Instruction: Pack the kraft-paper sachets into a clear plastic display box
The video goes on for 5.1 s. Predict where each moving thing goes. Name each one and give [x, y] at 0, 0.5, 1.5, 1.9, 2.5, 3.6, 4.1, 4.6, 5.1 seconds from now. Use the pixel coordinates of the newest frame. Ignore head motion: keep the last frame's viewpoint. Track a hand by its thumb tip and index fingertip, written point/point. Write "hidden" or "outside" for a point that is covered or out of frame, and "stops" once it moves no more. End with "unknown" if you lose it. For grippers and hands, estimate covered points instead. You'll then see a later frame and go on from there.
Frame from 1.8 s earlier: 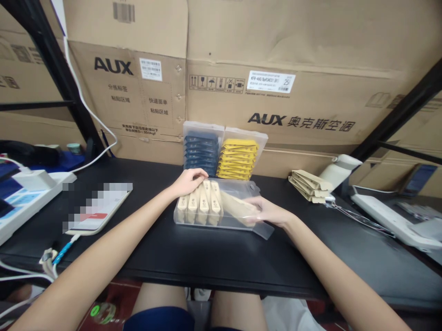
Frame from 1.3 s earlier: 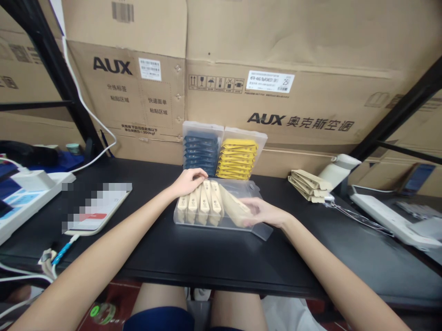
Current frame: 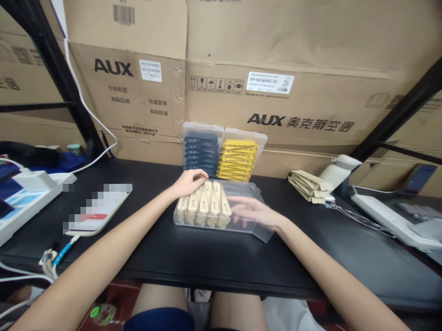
right hand: [236, 212]/[225, 198] [234, 215]/[222, 201] [234, 214]/[222, 203] [233, 214]/[223, 204] [235, 215]/[225, 207] [263, 199]/[260, 199] [317, 180]/[325, 175] [311, 188]/[316, 184] [317, 185]/[321, 182]

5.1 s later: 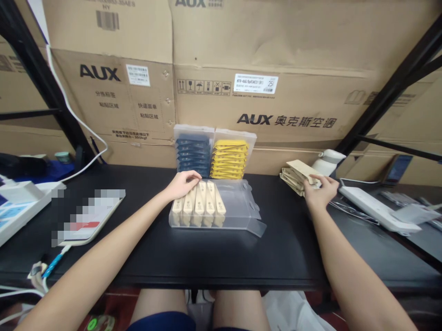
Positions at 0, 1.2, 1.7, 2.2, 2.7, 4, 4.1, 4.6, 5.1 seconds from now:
kraft-paper sachet: [305, 171] [273, 188] [257, 207] [244, 207] [240, 203] [232, 204] stops
right hand: [306, 180]/[310, 177] [278, 179]/[281, 181] [264, 197]/[257, 193] [254, 200]/[248, 195] [254, 203]/[247, 195] [239, 200]/[235, 190] [237, 202]/[233, 190] [233, 205]/[230, 188] [233, 205]/[226, 190]

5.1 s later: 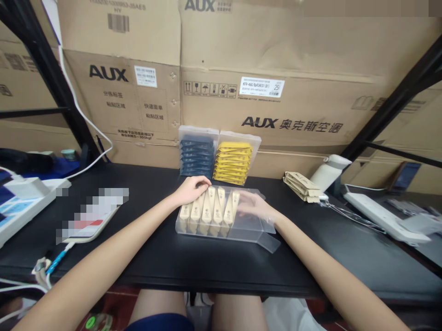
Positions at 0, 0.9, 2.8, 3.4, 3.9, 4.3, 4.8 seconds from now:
right hand: [236, 208]/[229, 192] [233, 210]/[230, 204] [291, 187]/[299, 179] [297, 191]/[304, 186] stops

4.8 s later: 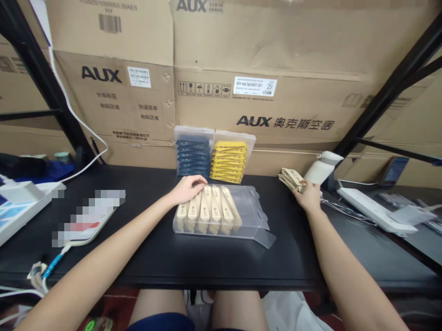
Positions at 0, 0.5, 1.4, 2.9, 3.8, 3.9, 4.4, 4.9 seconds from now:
kraft-paper sachet: [294, 177] [294, 179] [289, 179] [291, 177] [288, 184] [287, 192] [273, 201] [271, 200]
right hand: [294, 189]/[298, 183] [293, 189]/[297, 182] [289, 189]/[293, 184] [307, 178]/[309, 177] [302, 174]/[300, 180] [299, 173]/[300, 183] [274, 185]/[276, 188] [271, 188]/[272, 188]

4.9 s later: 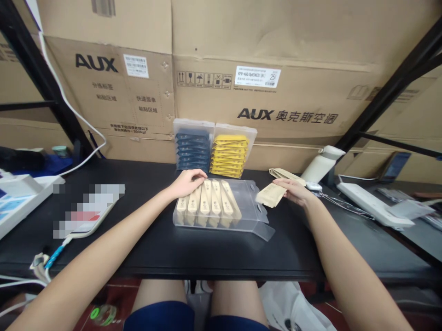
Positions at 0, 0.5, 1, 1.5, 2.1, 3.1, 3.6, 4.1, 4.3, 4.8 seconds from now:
kraft-paper sachet: [271, 194] [258, 200] [250, 202] [238, 208] [237, 206] stops
right hand: [272, 183]/[272, 182] [267, 191]/[265, 191] [263, 195]/[257, 197] [252, 197]/[240, 190] [246, 198]/[233, 189] [252, 195]/[243, 192] [287, 173]/[290, 171] [287, 179]/[303, 176] [296, 174]/[314, 172] [296, 165]/[293, 171]

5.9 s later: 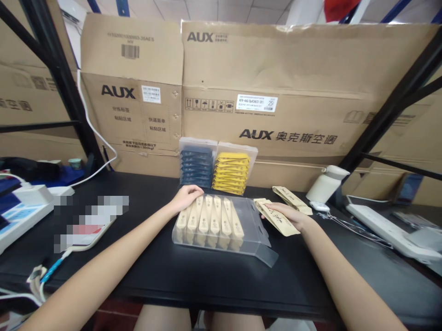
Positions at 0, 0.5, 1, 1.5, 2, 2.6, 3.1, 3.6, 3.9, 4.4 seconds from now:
kraft-paper sachet: [277, 218] [284, 213] [277, 225] [254, 215] [247, 211] [246, 210] [241, 209] [237, 207] [236, 203] [234, 202]
left hand: [203, 192]/[204, 195] [201, 191]/[203, 195] [199, 189]/[200, 193] [199, 190]/[199, 192] [198, 189]/[198, 191] [198, 188]/[197, 191] [198, 189]/[198, 192] [202, 192]/[201, 196] [220, 194]/[216, 200] [230, 201]/[226, 204]
right hand: [264, 206]/[261, 208] [276, 208]/[273, 205] [271, 223]/[267, 225] [256, 214]/[246, 204] [248, 209]/[241, 200] [248, 207]/[241, 199] [245, 205]/[237, 199] [242, 206]/[233, 205] [238, 210]/[234, 203] [236, 208]/[232, 208]

